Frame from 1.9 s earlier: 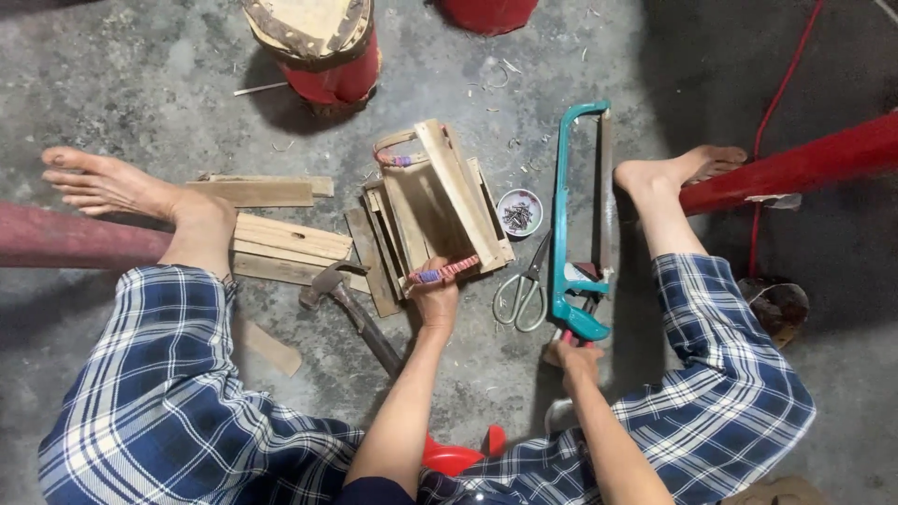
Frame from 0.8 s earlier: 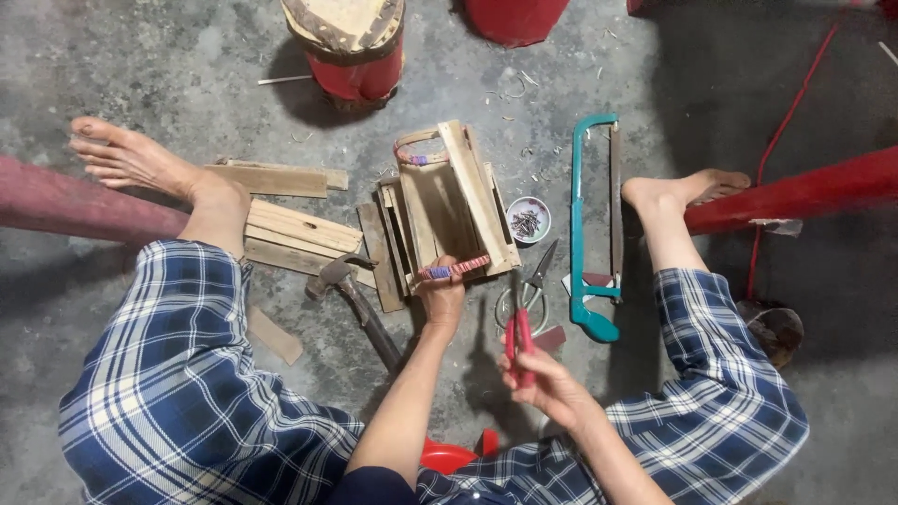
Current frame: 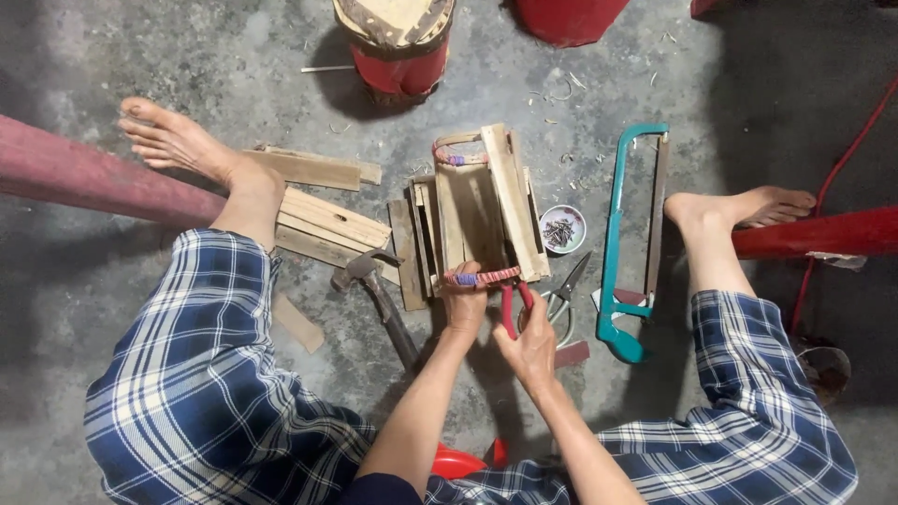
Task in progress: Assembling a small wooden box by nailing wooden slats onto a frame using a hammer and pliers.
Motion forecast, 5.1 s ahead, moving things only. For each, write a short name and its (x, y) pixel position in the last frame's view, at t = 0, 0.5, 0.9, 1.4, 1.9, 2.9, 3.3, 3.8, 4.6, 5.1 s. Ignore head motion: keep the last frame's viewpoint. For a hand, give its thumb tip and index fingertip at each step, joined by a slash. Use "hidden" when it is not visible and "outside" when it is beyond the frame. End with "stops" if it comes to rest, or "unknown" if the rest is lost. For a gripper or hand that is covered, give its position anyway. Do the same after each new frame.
red-handled pliers: (514, 299) (503, 302) (509, 299) (500, 299) (496, 290) (504, 296) (500, 297) (503, 292) (509, 293) (500, 293)
left hand: (484, 272)/(484, 276) (484, 272)/(484, 278) (480, 273)/(479, 281) (481, 272)/(482, 281) (480, 273)/(483, 266) (456, 276)/(449, 258) (458, 275)/(449, 257) (462, 278)/(451, 256) (460, 272)/(452, 255) (459, 282)/(452, 256)
right hand: (499, 326)/(525, 290) (496, 329)/(516, 298) (495, 324)/(521, 292) (492, 329)/(513, 306) (487, 326)/(508, 306) (494, 334)/(521, 305) stops

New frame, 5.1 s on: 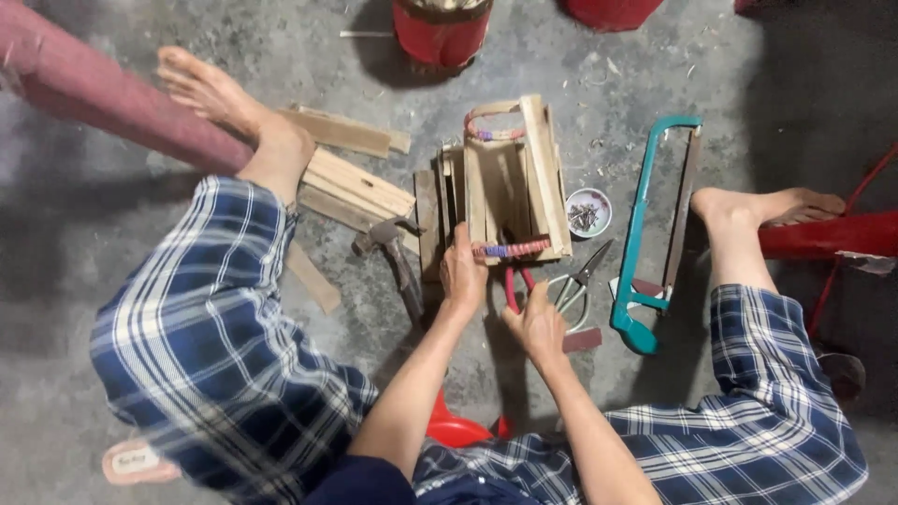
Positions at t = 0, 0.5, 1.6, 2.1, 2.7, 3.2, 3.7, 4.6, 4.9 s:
wooden slat frame with two wrapped hoops: (511, 180) (506, 177) (499, 198) (505, 210) (485, 226) (424, 263) (434, 275) (403, 249) (436, 254)
red-handled pliers: (516, 278) (564, 302) (507, 333) stops
left hand: (478, 256)/(473, 229) (466, 244)/(467, 236) (464, 169)/(459, 158) (485, 163)/(477, 146) (486, 205)/(473, 167) (384, 189)/(366, 167) (379, 211)/(368, 192) (383, 238)/(376, 222) (426, 222)/(417, 206)
right hand: (507, 308)/(536, 291) (551, 342)/(568, 337) (517, 277)/(556, 248) (505, 243)/(541, 233) (551, 264)/(552, 240) (558, 287)/(530, 264) (520, 311)/(520, 280) (514, 299)/(535, 247) (547, 287)/(539, 262)

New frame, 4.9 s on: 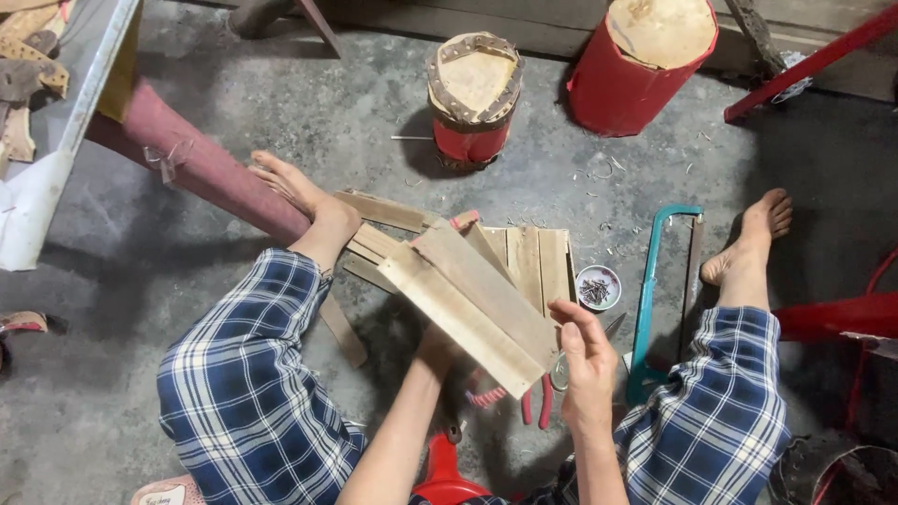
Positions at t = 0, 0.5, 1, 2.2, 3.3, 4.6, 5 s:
wooden slat frame with two wrapped hoops: (470, 304) (496, 295) (512, 266) (507, 263) (495, 278) (493, 266) (478, 256)
left hand: (463, 275)/(455, 263) (488, 281)/(481, 271) (471, 277)/(482, 293) (472, 267)/(480, 284) (499, 298)/(490, 289) (471, 278)/(476, 270) (442, 260)/(448, 256)
right hand: (564, 327)/(558, 307) (551, 318)/(541, 305) (539, 297)/(539, 281) (540, 291)/(539, 278) (554, 291)/(528, 288) (566, 289)/(546, 283) (602, 303)/(600, 291)

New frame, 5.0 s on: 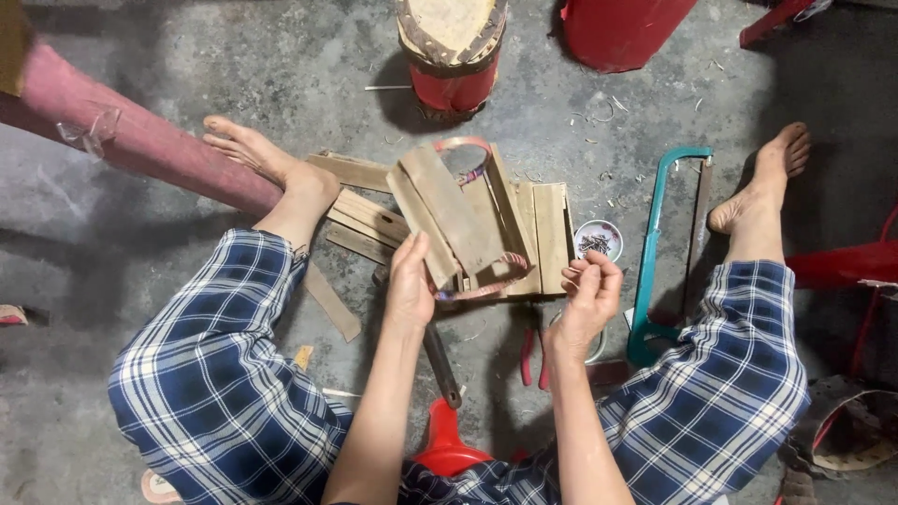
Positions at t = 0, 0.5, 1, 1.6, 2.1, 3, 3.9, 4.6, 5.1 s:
wooden slat frame with two wrapped hoops: (462, 222) (461, 227) (492, 237) (485, 237) (482, 237) (474, 233) (485, 216) (481, 243) (484, 243)
left hand: (421, 229)/(429, 223) (412, 222)/(431, 215) (414, 230)/(439, 227) (457, 248)/(455, 253) (445, 223)/(415, 186) (444, 231)/(437, 196) (465, 253)/(485, 242) (471, 280)/(481, 302) (479, 276)/(483, 304)
right hand: (598, 266)/(596, 253) (513, 274)/(517, 262) (519, 288)/(541, 280) (506, 283)/(537, 272) (515, 285)/(547, 270) (720, 135)/(760, 179) (574, 237)/(560, 226) (512, 271)/(510, 265) (549, 274)/(550, 270)

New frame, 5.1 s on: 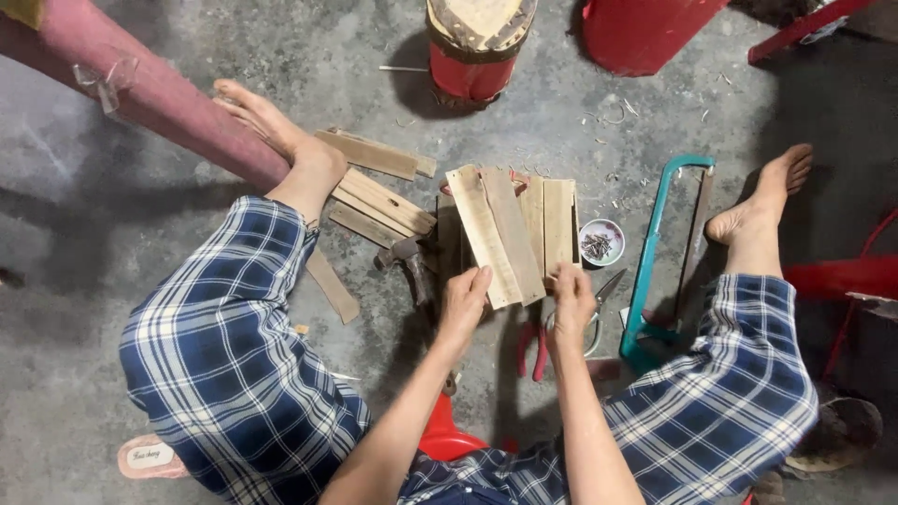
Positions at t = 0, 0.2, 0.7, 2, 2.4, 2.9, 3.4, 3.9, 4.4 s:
wooden slat frame with two wrapped hoops: (495, 237) (496, 234) (508, 233) (525, 215) (523, 215) (526, 217) (525, 217) (525, 219) (532, 232)
red-handled pliers: (533, 344) (525, 330) (551, 323) (639, 238) (632, 238) (636, 253) (638, 251) (642, 250) (646, 306)
left hand: (488, 269)/(490, 297) (500, 273)/(500, 290) (521, 286)/(520, 287) (555, 218)/(546, 212) (557, 221)/(552, 211) (560, 234)/(553, 219) (556, 237)/(549, 219) (557, 247)/(554, 226) (565, 286)/(569, 271)
right hand: (553, 274)/(553, 270) (521, 332)/(555, 312) (537, 330)/(545, 334) (645, 256)/(660, 199) (635, 248)/(652, 204) (640, 265)/(647, 252) (640, 269)/(651, 254) (659, 263)/(656, 254) (659, 311)/(648, 279)

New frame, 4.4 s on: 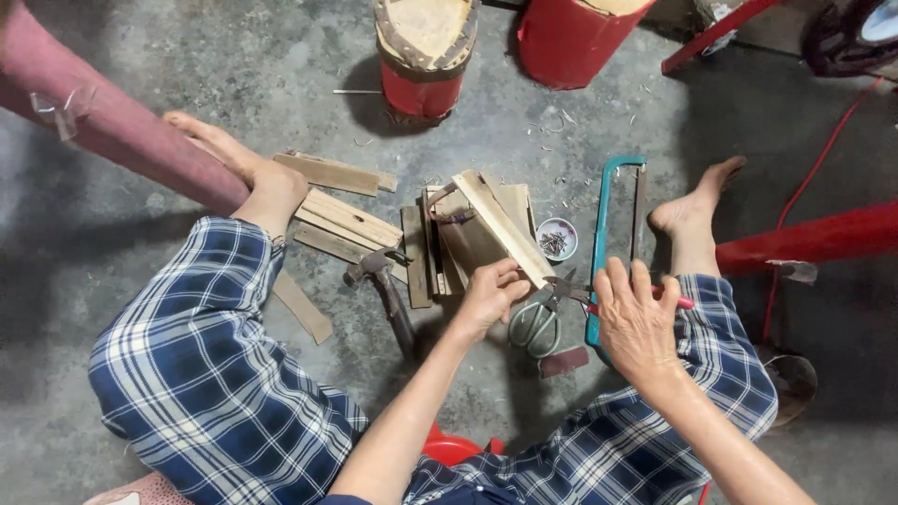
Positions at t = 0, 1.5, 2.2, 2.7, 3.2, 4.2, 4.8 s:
wooden slat frame with two wrapped hoops: (491, 238) (513, 236) (507, 236) (518, 248) (528, 257) stops
red-handled pliers: (600, 296) (499, 354) (547, 314) (550, 302) (554, 287) (497, 315) (491, 321)
left hand: (527, 287)/(529, 272) (484, 300)/(472, 294) (466, 269)/(460, 261) (470, 271)/(465, 253) (476, 275)/(476, 263) (467, 269)/(466, 280) (467, 262)/(470, 277)
right hand: (613, 301)/(600, 272) (484, 367)/(484, 360) (551, 326)/(539, 288) (539, 320)/(520, 276) (540, 317)/(518, 279) (496, 332)/(503, 335) (479, 340)/(485, 329)

